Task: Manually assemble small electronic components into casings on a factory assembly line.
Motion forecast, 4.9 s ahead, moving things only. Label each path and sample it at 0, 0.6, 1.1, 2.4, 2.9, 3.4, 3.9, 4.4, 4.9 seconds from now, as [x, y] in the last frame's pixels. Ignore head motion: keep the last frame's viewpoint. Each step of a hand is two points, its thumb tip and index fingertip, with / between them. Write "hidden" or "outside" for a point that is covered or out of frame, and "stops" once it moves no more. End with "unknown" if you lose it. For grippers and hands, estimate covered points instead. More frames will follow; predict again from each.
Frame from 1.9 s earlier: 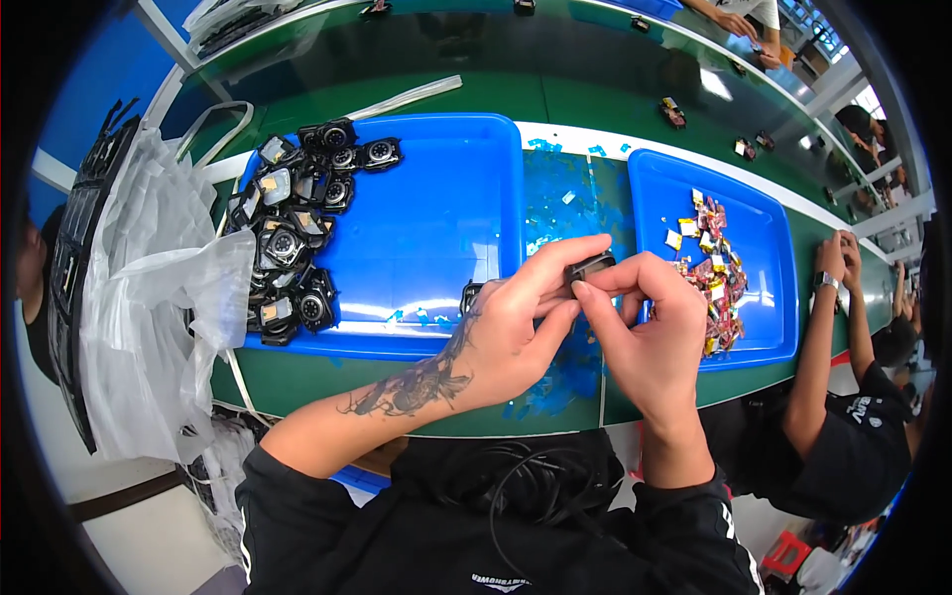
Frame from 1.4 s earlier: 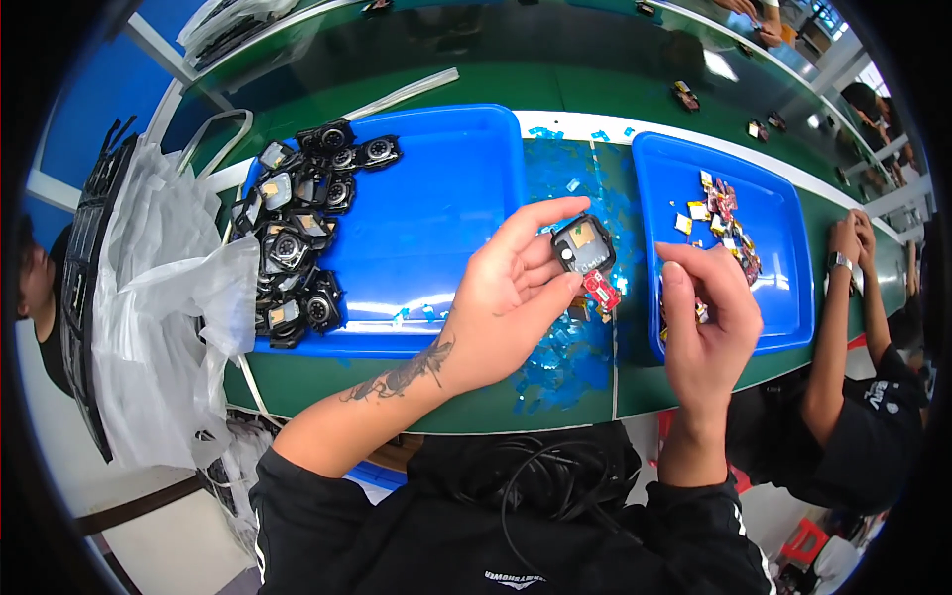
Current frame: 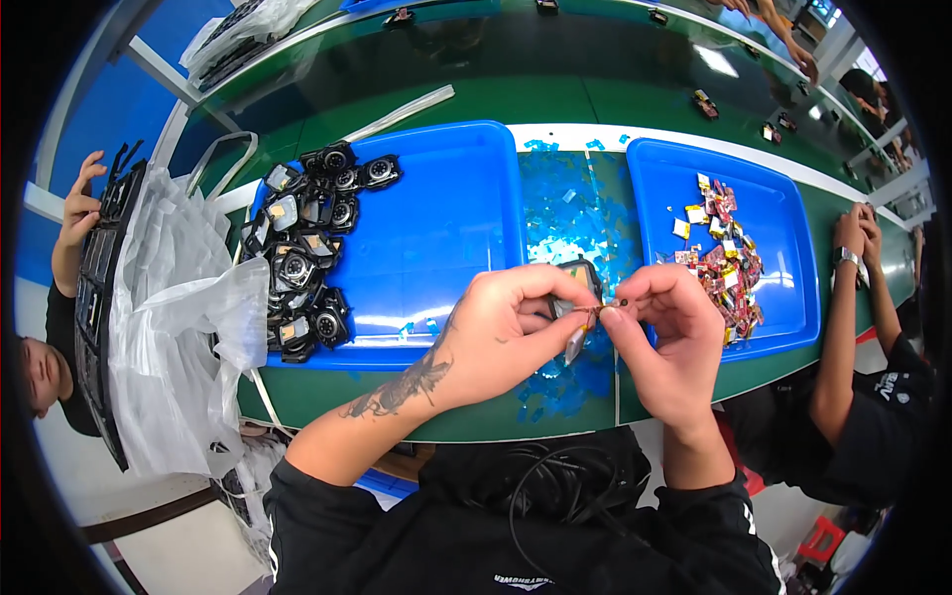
black watch casing: [576, 286] [586, 289] [581, 258] [696, 99] stops
red circuit board with battery: [589, 315] [593, 305] [577, 275] [688, 92] stops
black watch casing: hidden hidden hidden [494, 219] [507, 225] [553, 295] [544, 273] [512, 303] [536, 249]
red circuit board with battery: hidden hidden hidden hidden [719, 218] [609, 328] [606, 311] [602, 295] [597, 279]
left hand: [579, 326]/[596, 304] [575, 323]/[614, 277] [582, 281]/[578, 209] [496, 212]/[518, 203] [510, 231]/[533, 203] [570, 318]/[611, 290] [574, 331]/[580, 309] [545, 322]/[556, 309] [569, 300]/[583, 274]
right hand: [605, 315]/[621, 287] [604, 314]/[635, 269] [604, 273]/[611, 208] [687, 243]/[683, 231] [716, 216]/[708, 213] [617, 287]/[593, 280] [588, 325]/[588, 305] [567, 300]/[567, 304] [597, 289]/[601, 274]

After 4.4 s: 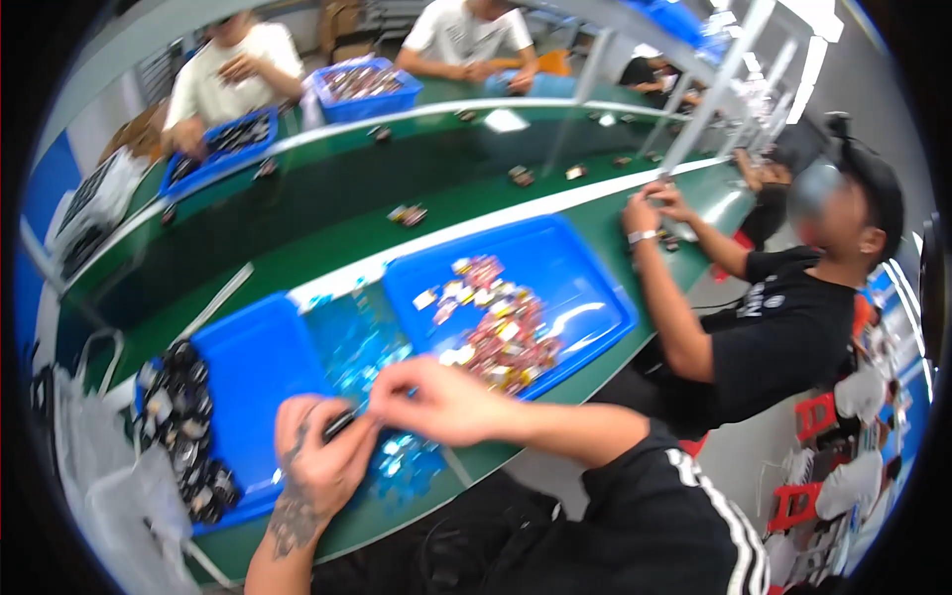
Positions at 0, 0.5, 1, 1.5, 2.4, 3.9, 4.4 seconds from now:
black watch casing: [339, 424] [330, 383] [339, 399] [346, 393] [347, 385] [373, 384] [364, 380]
red circuit board with battery: [381, 400] [373, 389] [380, 405] [383, 416] [367, 414] [383, 415] [384, 409]
left hand: [372, 430]/[370, 417] [381, 407]/[383, 385] [384, 398]/[366, 369] [371, 406]/[364, 380] [363, 396]/[366, 360] [381, 405]/[382, 367] [374, 413]/[379, 378]
right hand: [377, 408]/[382, 411] [394, 391]/[391, 380] [406, 410]/[393, 402] [408, 415]/[397, 406] [382, 392]/[375, 377] [402, 390]/[410, 383] [408, 413]/[408, 393]

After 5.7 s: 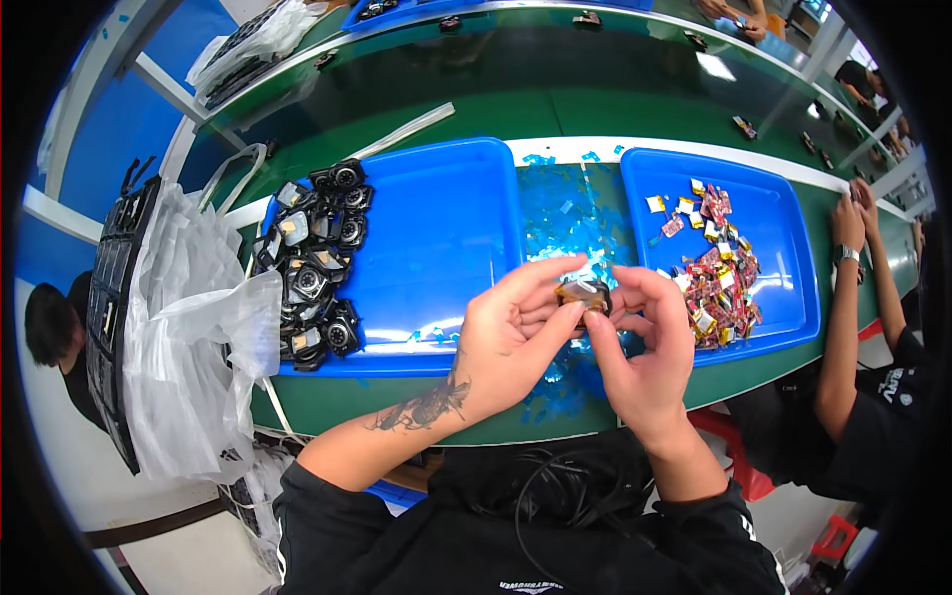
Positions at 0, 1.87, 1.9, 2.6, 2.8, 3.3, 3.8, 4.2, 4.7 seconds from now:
black watch casing: [585, 295] [697, 99] stops
red circuit board with battery: [591, 309] [688, 89] stops
black watch casing: hidden hidden hidden [615, 400] [610, 363] [645, 336] [583, 317] [604, 304] [580, 310]
black watch screen cover: hidden hidden hidden hidden hidden hidden [556, 327] [556, 288] [575, 298]
left hand: [577, 315]/[582, 253] [341, 256]/[333, 244] [342, 260]/[333, 247] [585, 416]/[608, 391] [571, 379]/[572, 343] [391, 217]/[389, 206] [553, 296]/[576, 291] [538, 303]/[562, 275] [558, 322]/[572, 282]
right hand: [590, 316]/[616, 269] [717, 418]/[714, 413] [714, 415]/[711, 414] [627, 373]/[617, 354] [626, 364]/[609, 343] [664, 327]/[647, 323] [589, 328]/[585, 313] [617, 308]/[612, 285] [581, 327]/[600, 286]

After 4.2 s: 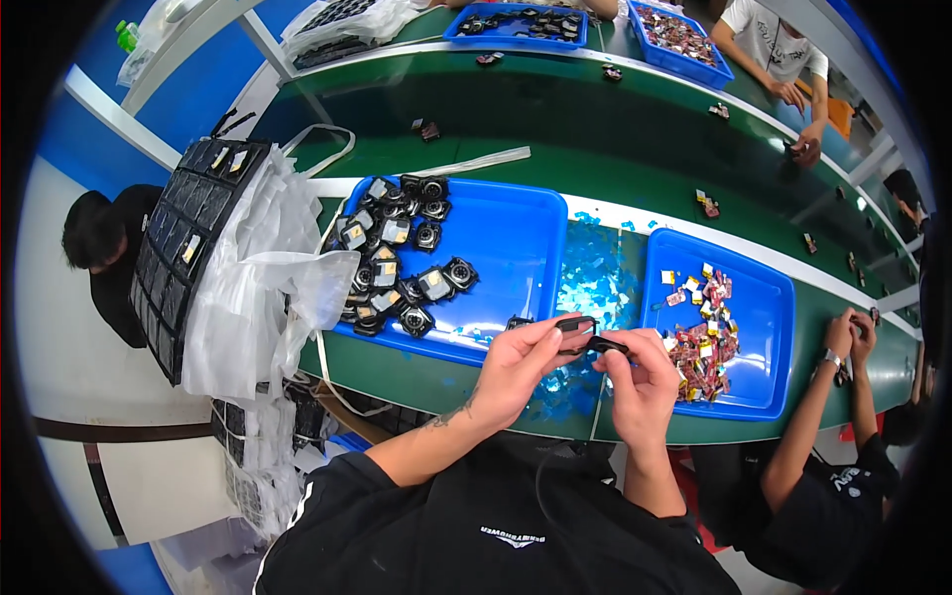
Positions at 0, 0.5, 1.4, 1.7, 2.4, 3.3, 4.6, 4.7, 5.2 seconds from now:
black watch casing: [604, 345] [586, 345] [601, 365] [590, 382] [583, 404] [535, 331] [577, 326] [575, 323] [585, 322]
red circuit board with battery: hidden hidden hidden hidden hidden [693, 293] [602, 344] stops
left hand: [558, 332]/[580, 315] [568, 350]/[586, 323] [584, 377]/[582, 345] [575, 390]/[584, 365] [571, 422]/[578, 398] [544, 321]/[542, 314] [594, 349]/[603, 349] [589, 343]/[604, 339] [583, 344]/[582, 285]
right hand: [612, 351]/[613, 333] [583, 357]/[604, 332] [589, 394]/[600, 351] [597, 386]/[594, 365] [595, 405]/[586, 390] [679, 299]/[682, 291] [610, 342]/[606, 324] [614, 341]/[611, 328] [603, 340]/[608, 327]

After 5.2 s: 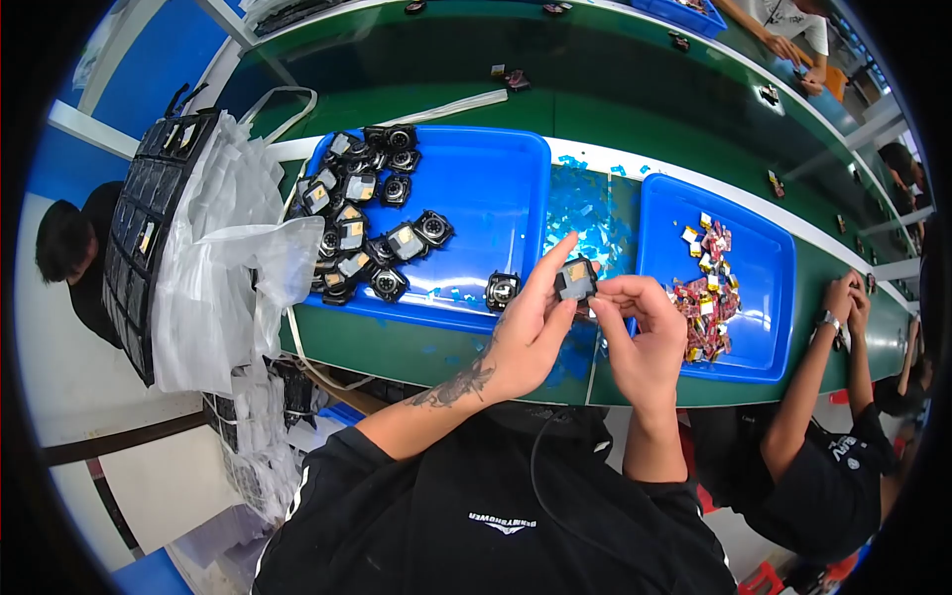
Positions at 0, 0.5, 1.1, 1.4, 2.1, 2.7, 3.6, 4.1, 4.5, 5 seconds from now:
black watch casing: [576, 278] [592, 290] [594, 300] [593, 303] [587, 308] [576, 334] [584, 329] [620, 168] [622, 121] [673, 130]
red circuit board with battery: [589, 305] [586, 322] [586, 338] [577, 345] [612, 333] [609, 368] [603, 337] [612, 164] [615, 113] [668, 122]
black watch casing: [433, 228] [433, 228] [433, 228] [433, 228] [433, 228] [433, 228] [433, 228] [440, 227] [446, 227] [527, 263]
left hand: [575, 304]/[572, 237] [578, 319]/[590, 265] [573, 326]/[595, 277] [569, 325]/[592, 280] [571, 339]/[599, 314] [566, 361]/[580, 350] [573, 354]/[585, 288] [451, 242]/[458, 199] [448, 235]/[456, 218] [520, 276]/[526, 227]
right hand: [597, 299]/[603, 284] [584, 309]/[592, 300] [584, 313]/[598, 311] [589, 315]/[609, 303] [578, 358]/[610, 346] [611, 352]/[614, 351] [592, 342]/[624, 312] [636, 177]/[638, 145] [614, 132]/[630, 121] [697, 257]/[699, 233]

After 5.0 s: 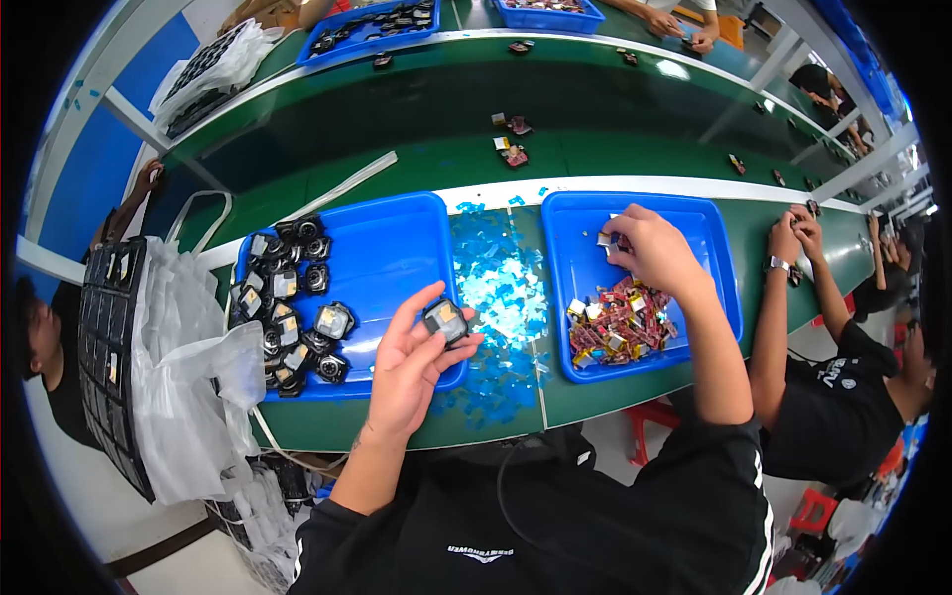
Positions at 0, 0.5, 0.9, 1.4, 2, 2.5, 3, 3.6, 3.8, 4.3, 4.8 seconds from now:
black watch casing: [445, 320] [420, 318] [492, 292] [487, 325] [491, 341] [486, 342] [474, 339] [483, 333] [491, 334] [495, 339] [501, 348]
red circuit board with battery: [613, 242] [634, 243] [555, 334] [545, 347] [538, 368] [529, 362] [521, 356] [519, 343] [506, 358] hidden hidden
left hand: [442, 334]/[437, 286] [441, 341]/[449, 313] [545, 333]/[536, 295] [524, 357]/[523, 352] [529, 379]/[529, 362] [525, 374]/[522, 360] [516, 369]/[513, 355] [487, 347]/[478, 287] [498, 360]/[495, 300] [502, 366]/[500, 312] [508, 373]/[510, 319]
right hand: [617, 257]/[613, 233] [641, 243]/[639, 245] [565, 311]/[563, 309] [557, 342]/[558, 326] [536, 363]/[543, 345] [535, 357]/[547, 356] [540, 341]/[532, 313] [530, 346]/[528, 331] [511, 348]/[513, 338] [506, 350]/[506, 343] [513, 359]/[520, 357]

